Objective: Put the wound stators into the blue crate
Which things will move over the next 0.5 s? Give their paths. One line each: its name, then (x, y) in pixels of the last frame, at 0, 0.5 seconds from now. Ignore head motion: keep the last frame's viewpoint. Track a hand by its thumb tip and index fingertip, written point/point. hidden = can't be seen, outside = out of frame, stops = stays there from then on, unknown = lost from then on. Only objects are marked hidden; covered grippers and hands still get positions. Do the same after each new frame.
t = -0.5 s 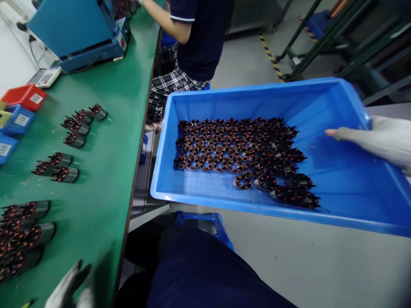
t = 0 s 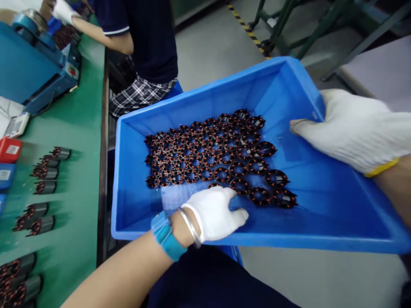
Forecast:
left hand: (249, 212)/(239, 201) (266, 203)/(257, 192)

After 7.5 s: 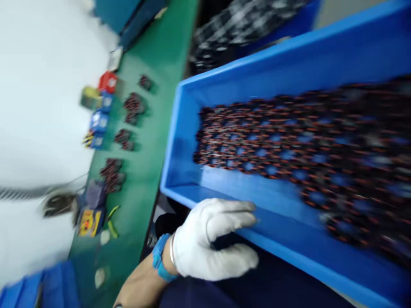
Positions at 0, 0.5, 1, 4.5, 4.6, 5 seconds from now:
copper-wound stator: hidden hidden hidden (100, 248) (102, 241) (101, 233)
left hand: (260, 253)/(259, 217) (135, 287)/(141, 275) (128, 242)/(134, 236) (99, 252)/(106, 246) (100, 253)/(106, 256) (101, 254)/(104, 260)

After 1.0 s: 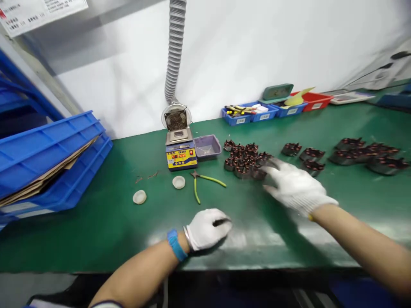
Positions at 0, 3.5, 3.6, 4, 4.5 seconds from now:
copper-wound stator: hidden (198, 190) (201, 186) (203, 178) (189, 178)
left hand: (231, 228)/(234, 228) (201, 194)/(203, 197) (199, 196)/(197, 203) (192, 195)/(192, 204) (217, 220)/(205, 224)

